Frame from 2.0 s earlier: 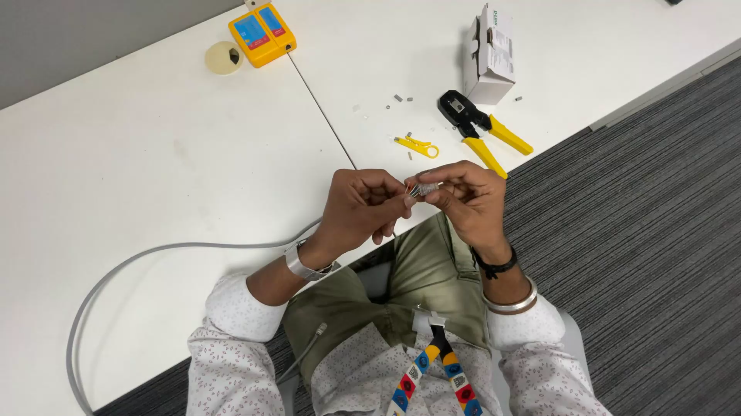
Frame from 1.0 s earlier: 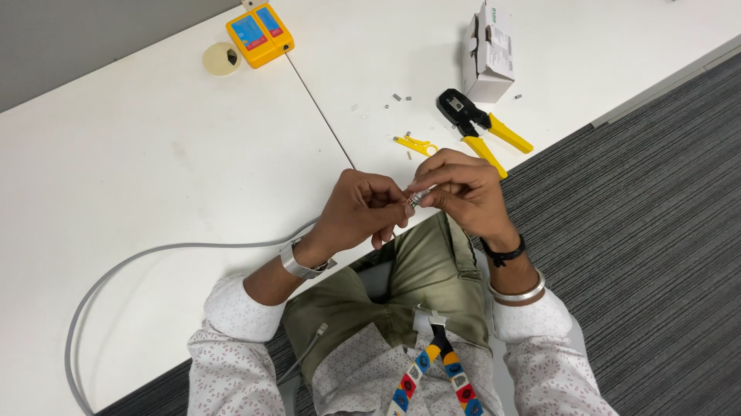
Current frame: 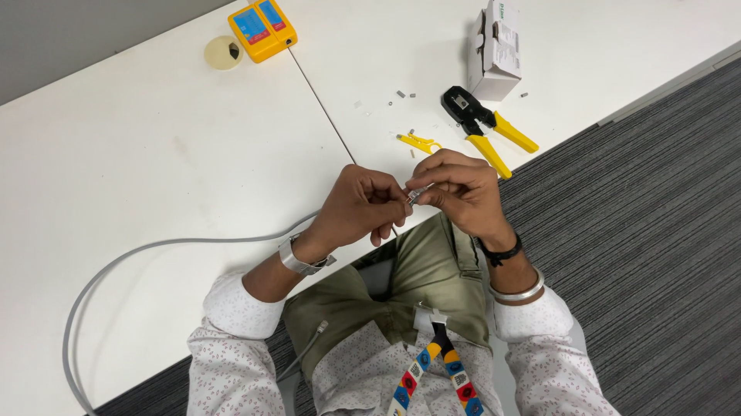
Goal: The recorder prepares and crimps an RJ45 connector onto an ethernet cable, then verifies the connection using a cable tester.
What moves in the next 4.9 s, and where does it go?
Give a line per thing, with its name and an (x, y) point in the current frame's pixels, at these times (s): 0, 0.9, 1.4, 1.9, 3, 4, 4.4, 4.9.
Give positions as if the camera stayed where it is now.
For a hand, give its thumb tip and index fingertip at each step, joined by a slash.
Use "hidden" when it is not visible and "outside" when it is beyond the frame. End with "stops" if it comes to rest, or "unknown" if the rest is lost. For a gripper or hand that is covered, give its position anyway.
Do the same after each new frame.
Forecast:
clear RJ45 connector: (419, 192) (422, 195) (423, 195) (422, 195) (419, 189) (422, 183) (424, 183) (434, 177)
left hand: (405, 207)/(406, 213) (413, 205)/(410, 211) (414, 201)/(412, 208) (415, 205)/(415, 209) (412, 192)/(408, 197) (414, 191)/(391, 198) (422, 186)/(408, 167) (428, 193)/(423, 185)
right hand: (419, 193)/(414, 180) (425, 192)/(426, 181) (428, 190)/(425, 180) (428, 188)/(426, 179) (422, 185)/(421, 178) (426, 180)/(426, 171) (427, 180)/(428, 171) (434, 176)/(437, 157)

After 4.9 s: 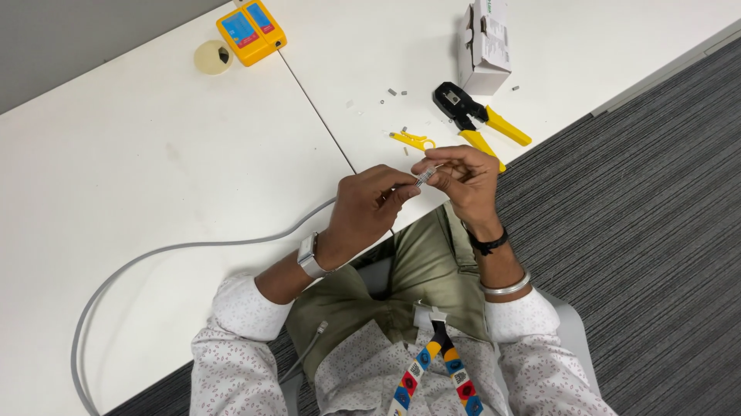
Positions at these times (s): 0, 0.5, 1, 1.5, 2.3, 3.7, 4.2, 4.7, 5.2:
grey ethernet cable: (177, 245) (181, 260) (184, 262) (186, 266) (188, 280) (194, 265) (204, 259) stops
clear RJ45 connector: (426, 174) (415, 178) (425, 172) (417, 176) (413, 172) (411, 163) (412, 154) stops
left hand: (420, 190)/(415, 183) (409, 187)/(405, 188) (422, 190)/(413, 180) (404, 184)/(400, 188) (403, 177)/(396, 182) (414, 175)/(404, 150) (406, 165)/(408, 149) stops
right hand: (426, 174)/(429, 154) (418, 176)/(418, 168) (427, 169)/(431, 161) (419, 176)/(422, 168) (413, 172)/(418, 163) (417, 165)/(419, 154) outside/(511, 395) outside/(504, 411) outside

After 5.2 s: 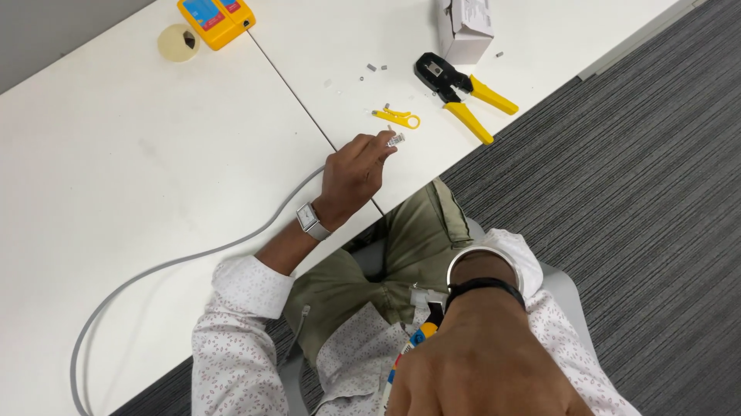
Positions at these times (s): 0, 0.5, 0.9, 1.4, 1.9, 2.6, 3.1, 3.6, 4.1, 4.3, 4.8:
grey ethernet cable: (191, 257) (190, 262) (193, 264) (191, 260) (193, 264) (195, 267) (194, 270) stops
clear RJ45 connector: (396, 140) (395, 145) (397, 148) (399, 149) (399, 156) (397, 157) (397, 157) (395, 157) (387, 147) (386, 140) (383, 138)
black crimping tool with yellow handles: (455, 87) (455, 87) (452, 109) (463, 113) (430, 135) (444, 134) (438, 143) (433, 143) (427, 129) (436, 135) (427, 151)
left hand: (392, 150)/(391, 133) (392, 156)/(390, 140) (395, 160)/(391, 143) (394, 160)/(391, 145) (385, 163)/(395, 144) (399, 168)/(395, 144) (396, 167)/(394, 151) (397, 163)/(398, 153) (387, 154)/(386, 139) (383, 151)/(381, 136) (380, 148)/(378, 129)
right hand: outside (462, 112)/(483, 93) (454, 145)/(480, 117) (441, 149)/(441, 127) (401, 158)/(405, 135) (406, 157)/(414, 128) (401, 159)/(407, 133) (399, 158)/(405, 134) (423, 168)/(407, 147) (425, 168)/(418, 163) (436, 189)/(409, 175)

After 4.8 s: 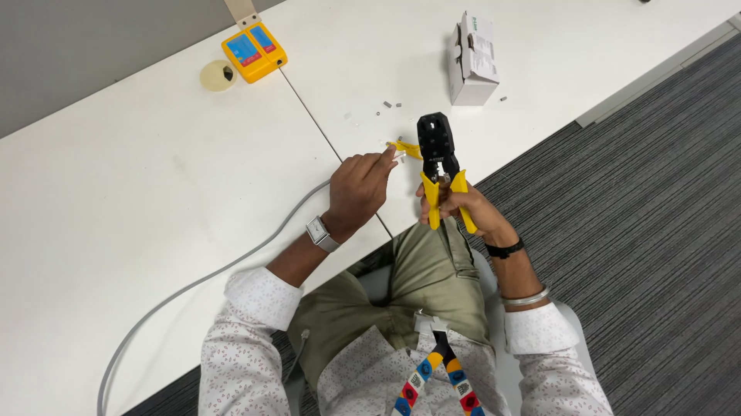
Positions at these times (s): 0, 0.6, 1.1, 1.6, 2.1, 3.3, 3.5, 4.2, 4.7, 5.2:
clear RJ45 connector: (398, 156) (400, 159) (397, 160) (396, 165) (399, 170) stops
black crimping tool with yellow handles: (442, 171) (429, 192) (428, 194) (428, 198) (433, 200) (434, 202) (434, 203) (434, 204) (428, 206) (426, 205)
left hand: (394, 165)/(394, 147) (395, 168)/(394, 157) (395, 169)/(392, 160) (393, 175)/(390, 168) stops
right hand: (447, 208)/(420, 192) (441, 220)/(417, 210) (439, 221)/(419, 213) (441, 223)/(431, 212) (440, 216)/(437, 214) (454, 236)/(443, 236) (456, 238)/(438, 225) (461, 243)/(440, 230) (443, 239)/(434, 235) (433, 233)/(434, 237)

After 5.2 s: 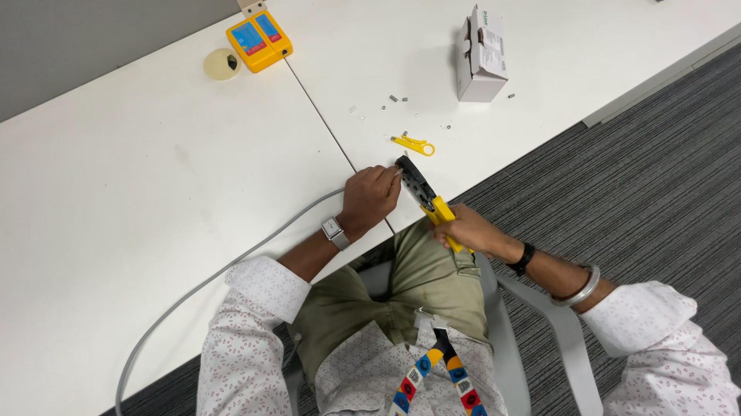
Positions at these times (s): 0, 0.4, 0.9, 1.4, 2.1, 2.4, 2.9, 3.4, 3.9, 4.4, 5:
grey ethernet cable: (214, 275) (216, 274) (215, 275) (215, 274) (216, 276) (216, 277) (217, 281) (217, 288) stops
right hand: (436, 233)/(436, 237) (436, 232)/(439, 236) (450, 228)/(435, 231) (449, 225)/(439, 228) (445, 224)/(439, 230) (441, 222)/(441, 229) (444, 224)/(440, 230) (449, 223)/(440, 230) (453, 228)/(444, 232) (449, 233)/(441, 233) (453, 234)/(443, 233)

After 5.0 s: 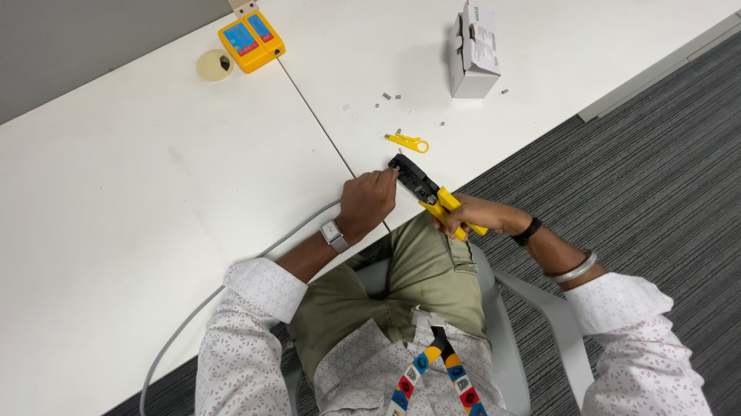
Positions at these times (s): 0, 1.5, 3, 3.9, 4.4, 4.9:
left hand: (396, 177)/(388, 183) (394, 175)/(388, 180) (394, 176)/(387, 182) (399, 176)/(390, 167) stops
right hand: (449, 230)/(439, 229) (445, 229)/(439, 223) (446, 228)/(443, 224) (447, 228)/(438, 228) (445, 227)/(443, 230) (428, 210)/(430, 225)

